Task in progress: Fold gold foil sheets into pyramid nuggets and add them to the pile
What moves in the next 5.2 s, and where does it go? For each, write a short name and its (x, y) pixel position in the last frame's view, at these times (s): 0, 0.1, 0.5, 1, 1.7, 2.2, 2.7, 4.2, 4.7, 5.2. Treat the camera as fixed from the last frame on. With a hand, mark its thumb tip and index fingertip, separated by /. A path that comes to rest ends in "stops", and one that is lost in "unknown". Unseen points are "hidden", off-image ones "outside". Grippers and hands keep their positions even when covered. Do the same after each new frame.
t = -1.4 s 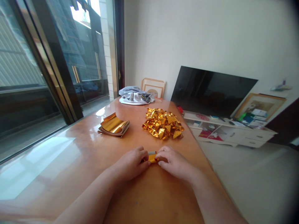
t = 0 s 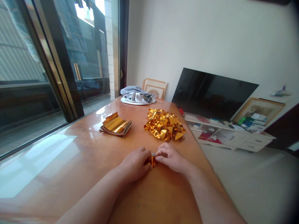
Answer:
left hand: (151, 165)/(150, 163) (151, 165)/(152, 163) (151, 166)/(155, 165) (151, 166)/(153, 165) (150, 166)/(151, 160) (150, 167)/(152, 160) (148, 164)/(152, 163) (146, 160)/(150, 162) (149, 161)/(151, 162) (150, 161)/(151, 162)
right hand: (157, 159)/(157, 159) (158, 161)/(157, 160) (158, 159)/(157, 160) (156, 158)/(156, 158) (153, 158)/(157, 157) (154, 158)/(157, 157) (154, 158)/(157, 157) (154, 158)/(157, 156) (161, 153)/(161, 155) (157, 155)/(159, 157)

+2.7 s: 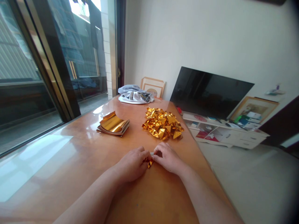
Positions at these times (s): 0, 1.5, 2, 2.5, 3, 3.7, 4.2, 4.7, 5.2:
left hand: (146, 163)/(150, 163) (145, 160)/(148, 161) (148, 160)/(150, 162) (148, 160)/(149, 162) (148, 159)/(149, 161) (147, 157)/(150, 161) (148, 157)/(149, 161) (148, 161)/(149, 161) (148, 162)/(149, 160)
right hand: (153, 157)/(156, 156) (152, 157)/(155, 155) (159, 152)/(159, 154) (156, 154)/(158, 156) (156, 154)/(158, 156) (156, 154)/(158, 155) (153, 158)/(157, 159) (153, 161)/(157, 160) (153, 162)/(158, 160)

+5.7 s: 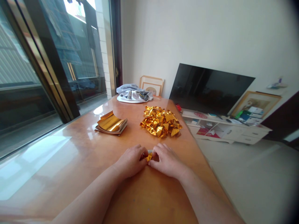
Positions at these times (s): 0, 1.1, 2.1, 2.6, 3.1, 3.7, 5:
right hand: (151, 162)/(155, 158) (154, 157)/(157, 155) (156, 154)/(157, 152) (155, 153)/(156, 151) (154, 153)/(155, 150) (153, 152)/(156, 149) (149, 161)/(156, 155)

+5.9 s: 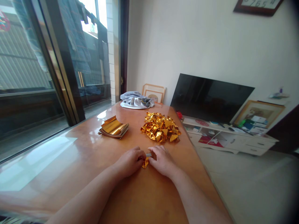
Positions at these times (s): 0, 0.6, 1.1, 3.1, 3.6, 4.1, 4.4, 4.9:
left hand: (142, 161)/(145, 163) (142, 160)/(141, 157) (141, 161)/(140, 160) unknown
right hand: (151, 159)/(148, 150) (151, 158)/(150, 156) (151, 158)/(150, 159) (153, 156)/(149, 154) unknown

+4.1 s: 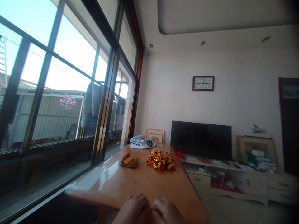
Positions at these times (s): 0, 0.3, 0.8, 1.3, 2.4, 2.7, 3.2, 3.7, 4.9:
left hand: (147, 213)/(148, 216) (147, 221)/outside outside outside (136, 221)/outside (136, 221)/outside (135, 215)/outside (135, 215)/outside (135, 216)/(134, 219)
right hand: (154, 216)/(154, 222) outside outside outside outside outside (159, 215)/outside (159, 209)/(160, 217) (146, 219)/outside

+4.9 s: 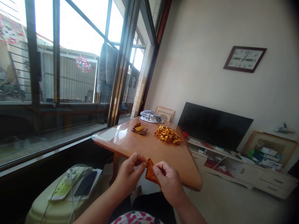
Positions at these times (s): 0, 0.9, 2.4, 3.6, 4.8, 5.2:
folded gold foil sheet: (151, 172) (148, 167) (148, 174) (148, 172) (149, 178) (149, 178)
left hand: (147, 163)/(145, 165) (148, 162)/(147, 163) (148, 161)/(147, 164) (149, 164)/(147, 164) (149, 162)/(151, 168) (149, 162)/(150, 169)

